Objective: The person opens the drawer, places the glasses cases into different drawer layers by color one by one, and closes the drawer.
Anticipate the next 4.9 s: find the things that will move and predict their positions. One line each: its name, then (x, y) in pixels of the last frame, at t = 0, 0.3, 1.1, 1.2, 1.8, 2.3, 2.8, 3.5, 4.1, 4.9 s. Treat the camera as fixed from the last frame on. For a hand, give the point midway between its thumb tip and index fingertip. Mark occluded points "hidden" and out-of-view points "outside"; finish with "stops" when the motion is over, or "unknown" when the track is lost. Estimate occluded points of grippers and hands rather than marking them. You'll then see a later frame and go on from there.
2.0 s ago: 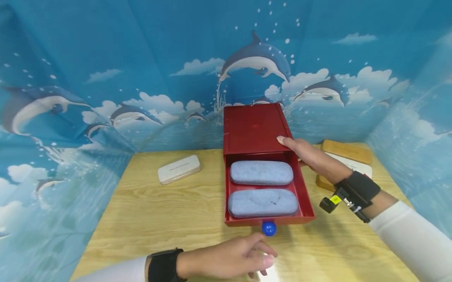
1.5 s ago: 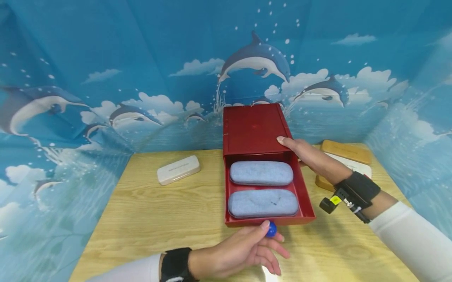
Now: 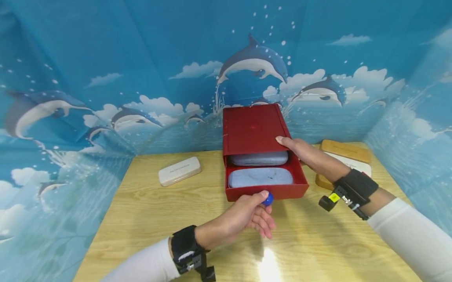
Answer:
red drawer with blue knob: (264, 179) (266, 180) (259, 165) (259, 164) (258, 160) stops
red drawer with blue knob: hidden hidden hidden hidden (257, 174) (257, 174) (257, 174) (257, 174) (257, 176) (260, 184)
left hand: (269, 204) (272, 204) (262, 177) (262, 174) (260, 167) (261, 180) (257, 184) (261, 179) (262, 180) (263, 197)

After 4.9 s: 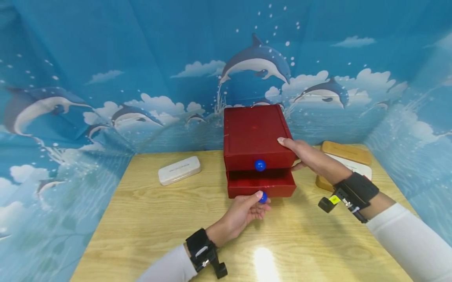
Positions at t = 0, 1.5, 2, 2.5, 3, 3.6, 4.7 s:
red drawer with blue knob: (261, 186) (262, 197) (263, 198) stops
left hand: (264, 199) (267, 222) (267, 225) (268, 228) (270, 238) (249, 259) (207, 192)

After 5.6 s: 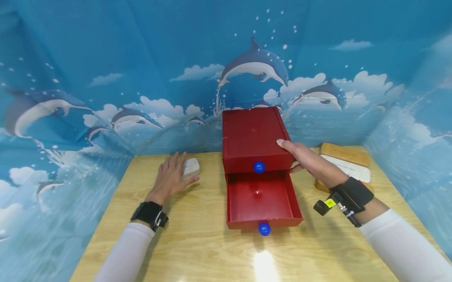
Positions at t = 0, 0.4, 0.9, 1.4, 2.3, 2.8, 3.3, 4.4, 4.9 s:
white glasses case: (179, 171) (179, 171) (179, 171) (179, 172) (182, 175) (190, 179) (200, 184) (251, 191) (264, 195)
left hand: (190, 165) (188, 168) (189, 168) (189, 169) (189, 170) (197, 176) (207, 179) (262, 193) (275, 195)

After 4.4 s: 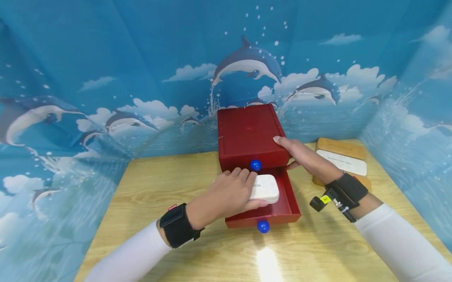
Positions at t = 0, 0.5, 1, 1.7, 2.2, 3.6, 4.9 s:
white glasses case: (247, 190) (260, 193) (258, 189) (256, 182) stops
left hand: (258, 191) (272, 192) (269, 187) (268, 180) (267, 181) (228, 130) (232, 137)

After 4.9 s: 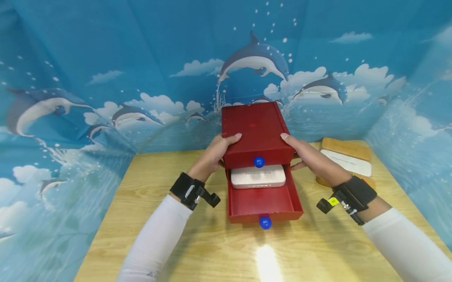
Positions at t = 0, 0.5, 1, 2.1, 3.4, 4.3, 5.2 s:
white glasses case: (346, 163) (346, 163) (346, 163) (343, 161) (342, 162) (339, 158) (332, 160)
right hand: (279, 140) (293, 143) (322, 151) (336, 159) (334, 163) (330, 157) (325, 162)

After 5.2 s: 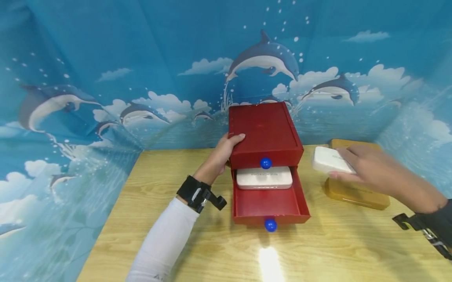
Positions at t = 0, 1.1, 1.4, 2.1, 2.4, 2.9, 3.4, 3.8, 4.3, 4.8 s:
white glasses case: (343, 164) (286, 191) (282, 194) (271, 199) stops
right hand: (334, 165) (276, 193) (270, 194) (260, 204) (262, 209) (260, 209) (258, 205) (258, 204) (260, 229) (271, 246)

